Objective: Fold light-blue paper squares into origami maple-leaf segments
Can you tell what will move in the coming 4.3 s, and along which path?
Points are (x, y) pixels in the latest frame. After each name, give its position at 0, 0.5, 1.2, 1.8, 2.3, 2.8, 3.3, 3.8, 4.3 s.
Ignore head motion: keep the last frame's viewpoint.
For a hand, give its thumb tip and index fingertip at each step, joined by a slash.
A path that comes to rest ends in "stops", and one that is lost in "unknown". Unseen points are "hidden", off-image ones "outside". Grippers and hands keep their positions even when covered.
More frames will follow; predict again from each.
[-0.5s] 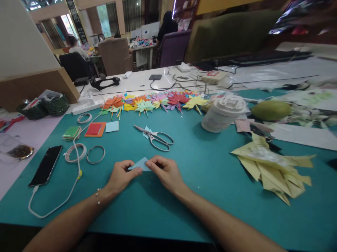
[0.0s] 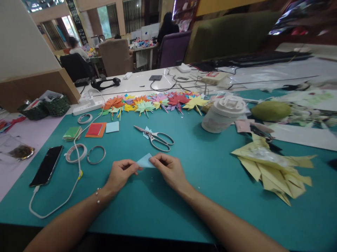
light-blue folded origami paper: (146, 162) (141, 172) (142, 168) (140, 167) (136, 164) (135, 164) (141, 175) (141, 166) (144, 164)
left hand: (139, 163)/(140, 170) (139, 166)/(140, 165) (137, 164)/(136, 166) (136, 162)/(134, 164) (132, 159)/(131, 161) (132, 158)/(131, 160) (140, 167)/(140, 170) (145, 172)/(142, 171) (142, 167)/(142, 173)
right hand: (149, 156)/(151, 165) (144, 164)/(147, 173) (142, 170)/(146, 172) (143, 167)/(150, 170) (146, 162)/(150, 166) (147, 160)/(150, 164) (142, 170)/(147, 175) (146, 161)/(151, 169) (147, 161)/(151, 169)

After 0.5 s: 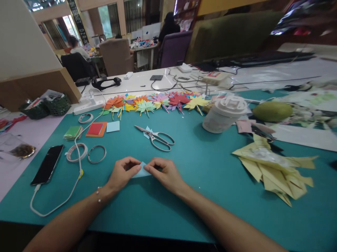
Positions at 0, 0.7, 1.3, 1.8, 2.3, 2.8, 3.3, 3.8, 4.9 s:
light-blue folded origami paper: (142, 172) (143, 168) (141, 166) (137, 164) (136, 163) (142, 174) (142, 166) (144, 164) (141, 165)
left hand: (140, 165)/(141, 165) (138, 163)/(136, 165) (137, 162)/(135, 163) (133, 158)/(131, 160) (132, 158)/(131, 160) (140, 167)/(140, 170) (146, 172)/(142, 170) (143, 167)/(143, 172) (143, 170)/(142, 175)
right hand: (144, 164)/(148, 173) (143, 169)/(147, 172) (144, 166)/(150, 170) (147, 162)/(151, 165) (148, 160)/(151, 163) (143, 170)/(147, 175) (146, 161)/(151, 168) (147, 160)/(152, 168) (145, 163)/(148, 170)

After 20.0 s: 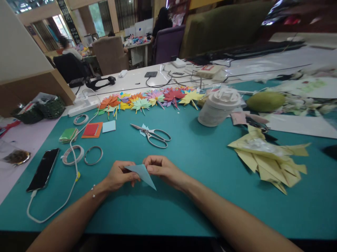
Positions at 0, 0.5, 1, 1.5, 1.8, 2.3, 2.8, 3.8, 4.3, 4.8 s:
left hand: (141, 175)/(139, 178) (142, 172)/(138, 174) (139, 168)/(140, 162) (140, 166)/(137, 165) (139, 164)/(137, 165) (136, 158)/(138, 162) (139, 162)/(138, 161) (140, 164)/(133, 165) (141, 166)/(135, 166) (141, 168)/(135, 169)
right hand: (146, 168)/(146, 170) (146, 166)/(149, 170) (148, 169)/(148, 175) (147, 164)/(149, 169) (145, 164)/(142, 166) (145, 167)/(137, 167) (147, 168)/(136, 168) (139, 168)/(146, 178) (140, 168)/(146, 176) (139, 171)/(147, 180)

